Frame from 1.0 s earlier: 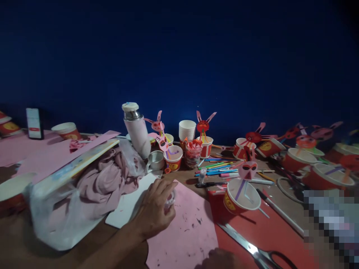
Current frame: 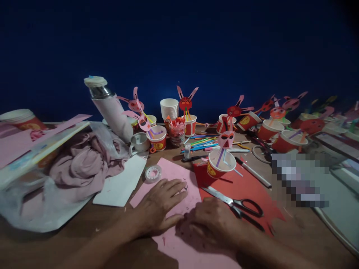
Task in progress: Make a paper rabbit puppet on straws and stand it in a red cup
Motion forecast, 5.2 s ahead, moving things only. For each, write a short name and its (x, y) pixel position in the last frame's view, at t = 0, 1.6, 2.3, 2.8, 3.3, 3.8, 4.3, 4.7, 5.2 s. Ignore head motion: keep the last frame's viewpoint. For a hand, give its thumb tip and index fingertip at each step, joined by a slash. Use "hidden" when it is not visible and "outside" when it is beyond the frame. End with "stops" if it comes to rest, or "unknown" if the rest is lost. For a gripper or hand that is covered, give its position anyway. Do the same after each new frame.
roll of clear tape: (153, 173) (153, 173) (153, 173) (153, 173) (153, 173) (141, 171) (125, 168) (85, 166) (134, 199)
pink paper sheet with ink marks: (177, 205) (172, 214) (166, 205) (171, 220) (178, 243) (175, 233) (194, 195) (186, 181) (158, 246)
left hand: (180, 215)/(188, 194) outside/(193, 248) (143, 220)/(151, 220) unknown

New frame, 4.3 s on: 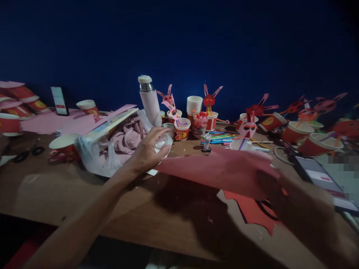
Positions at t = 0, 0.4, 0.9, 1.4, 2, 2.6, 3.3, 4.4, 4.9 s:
roll of clear tape: (163, 142) (141, 135) (168, 166) (182, 184) (180, 182) stops
pink paper sheet with ink marks: (216, 170) (210, 157) (181, 208) (177, 200) stops
red paper sheet: (250, 205) (250, 205) (250, 205) (250, 205) (250, 205) (250, 205) (250, 205) (254, 173) (296, 157)
red cup with pink rabbit puppet: (242, 147) (242, 147) (242, 147) (242, 147) (249, 151) (247, 146) (195, 147) (185, 148) (186, 149)
black-handled scissors: (268, 208) (268, 208) (268, 208) (268, 208) (260, 188) (303, 182) (292, 174) (315, 189) (315, 189)
left hand: (169, 145)/(173, 130) (146, 137)/(142, 117) (171, 170)/(178, 154) (183, 189)/(191, 177) (243, 163)/(234, 134) (246, 155)/(237, 135) (200, 154)/(191, 136) (193, 152)/(185, 135) (193, 153)/(186, 137)
right hand: (262, 180)/(253, 183) (260, 165)/(247, 167) (220, 246)/(205, 223) (243, 202)/(237, 202) (259, 196)/(257, 193) (298, 187)/(298, 186) (293, 180)/(296, 184) (266, 199)/(255, 199) (352, 155)/(355, 161)

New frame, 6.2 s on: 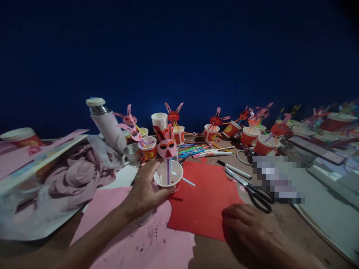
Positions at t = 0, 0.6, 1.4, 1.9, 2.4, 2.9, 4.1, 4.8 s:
red paper sheet: (203, 198) (207, 190) stops
red cup with pink rabbit puppet: (169, 176) (186, 176) stops
small pink paper circle: hidden hidden hidden hidden (213, 209) (209, 207) (192, 215) (197, 208)
left hand: (173, 185)/(166, 160) (191, 181)/(183, 161) (180, 187)/(175, 159) (211, 209)/(212, 204) (212, 209)/(213, 208) (210, 208)/(208, 210) (195, 210)/(190, 216) (196, 207)/(196, 203)
right hand: (232, 227)/(222, 225) (255, 190)/(251, 192) (244, 186)/(244, 189) (227, 203)/(227, 207) (213, 207)/(213, 217) (207, 209)/(208, 221) (245, 178)/(244, 181) (202, 198)/(204, 206)

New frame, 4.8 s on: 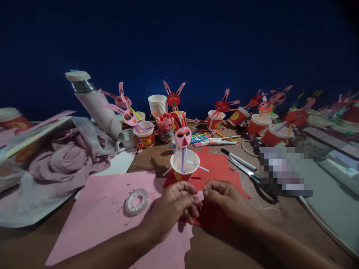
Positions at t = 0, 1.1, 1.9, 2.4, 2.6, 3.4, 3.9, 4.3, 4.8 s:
small pink paper circle: (196, 200) (200, 201) (198, 201) (192, 198) (189, 197) (180, 194) stops
small pink paper circle: (200, 195) (203, 201) (203, 200) (211, 185) (210, 190) (204, 210) stops
left hand: (195, 200)/(195, 195) (203, 193)/(199, 203) (201, 197)/(200, 205) (191, 200)/(203, 201) (189, 208)/(200, 203) (199, 229)/(203, 217) (204, 238)/(205, 215) (203, 237)/(205, 215) (202, 234)/(207, 213)
right hand: (202, 191)/(204, 199) (209, 208)/(203, 204) (209, 197)/(208, 205) (218, 182)/(215, 188) (215, 192)/(212, 195) (221, 198)/(220, 201) (232, 181)/(229, 185) (229, 178)/(226, 181) (247, 151)/(244, 154)

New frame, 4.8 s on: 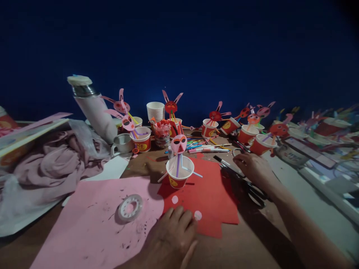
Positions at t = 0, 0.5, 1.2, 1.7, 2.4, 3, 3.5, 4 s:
white marker with black cap: (224, 163) (221, 162) (224, 154) (220, 164) (214, 160) (213, 167) (212, 172) (212, 172)
white glue stick: hidden hidden hidden hidden (169, 148) (169, 148) (165, 148) (169, 197)
left hand: (194, 241)/(200, 219) (195, 243)/(200, 220) (194, 242)/(201, 216) (191, 236)/(201, 215) (191, 227)/(195, 220) (154, 156)/(157, 153) (165, 151)/(168, 149) (170, 203)/(177, 192)
right hand: (238, 159)/(235, 162) (232, 165)/(232, 168) (233, 161)/(233, 162) (223, 168)/(221, 169) (222, 166)/(220, 167) unknown

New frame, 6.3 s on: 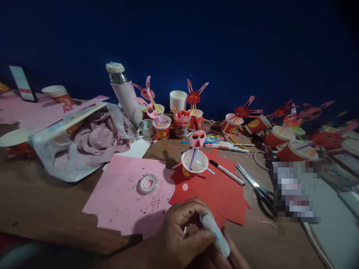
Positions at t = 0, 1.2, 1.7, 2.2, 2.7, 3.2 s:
white glue stick: (216, 234) (211, 227) (212, 226) (210, 229) (226, 219) (211, 207)
left hand: (211, 234)/(211, 228) (209, 225)/(209, 220) (208, 223)/(208, 217) (207, 234)/(211, 224) (198, 227)/(201, 214) (199, 225)/(195, 226)

